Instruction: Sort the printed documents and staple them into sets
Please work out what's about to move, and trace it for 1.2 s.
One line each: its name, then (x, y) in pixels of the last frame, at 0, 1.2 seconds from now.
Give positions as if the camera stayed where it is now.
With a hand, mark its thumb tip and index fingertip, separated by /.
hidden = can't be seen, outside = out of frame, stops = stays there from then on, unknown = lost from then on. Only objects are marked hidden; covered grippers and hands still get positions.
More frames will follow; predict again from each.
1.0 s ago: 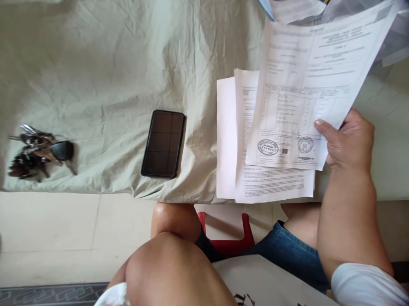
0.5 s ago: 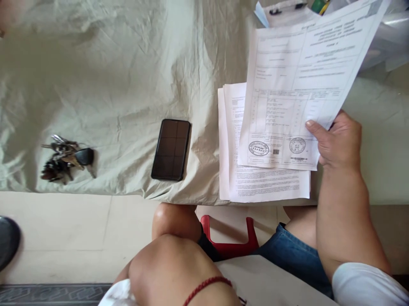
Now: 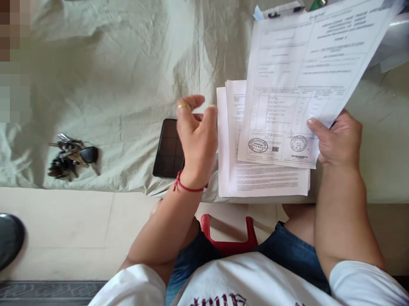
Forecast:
right hand: (302, 120)/(313, 107) (300, 125)/(305, 115)

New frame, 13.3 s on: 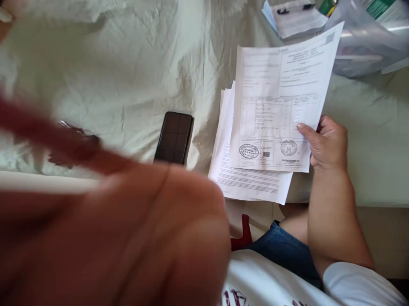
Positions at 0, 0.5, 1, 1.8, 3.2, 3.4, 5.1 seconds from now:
stamped printed form: (279, 104) (276, 111) (271, 115) (282, 110) (261, 129) (264, 120) (331, 96)
stack of printed documents: (249, 149) (248, 154) (248, 158) (248, 144) (259, 134) (262, 121) (325, 92)
right hand: (293, 127)/(301, 121) (293, 129)/(301, 128) (288, 130)/(295, 129) (297, 130)/(303, 130) (286, 138)/(302, 124) (291, 133)/(302, 117) (291, 150)/(306, 114)

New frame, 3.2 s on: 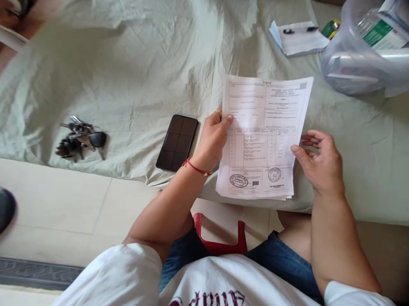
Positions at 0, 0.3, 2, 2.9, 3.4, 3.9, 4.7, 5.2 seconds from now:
stamped printed form: (263, 138) (266, 130) (329, 113) (342, 89) (334, 96) (334, 98) (315, 93) (275, 135)
stack of printed documents: (261, 142) (264, 129) (324, 108) (336, 90) (330, 96) (329, 95) (312, 93) (274, 138)
left hand: (234, 117)/(237, 113) (250, 108)/(250, 103) (254, 147)/(247, 128) (260, 136)/(258, 130) (261, 145)/(254, 130) (258, 140)/(251, 136) (261, 136)/(258, 147) (239, 122)/(243, 129)
right hand: (287, 147)/(302, 135) (292, 143)/(302, 129) (290, 159)/(306, 127) (291, 147)/(307, 125) unknown

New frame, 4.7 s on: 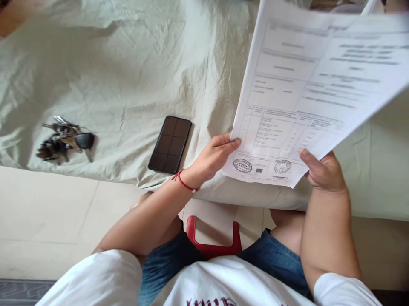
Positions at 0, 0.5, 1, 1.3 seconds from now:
stamped printed form: (300, 98) (266, 136) (260, 144) (265, 168)
stack of printed documents: (299, 98) (266, 138) (260, 146) (265, 170)
left hand: (252, 137)/(250, 147) (232, 123)/(236, 131) (230, 126)/(230, 136) (244, 141)/(245, 154)
right hand: (296, 148)/(295, 135) (287, 147)/(279, 146) (285, 146)/(280, 144) (298, 141)/(294, 143)

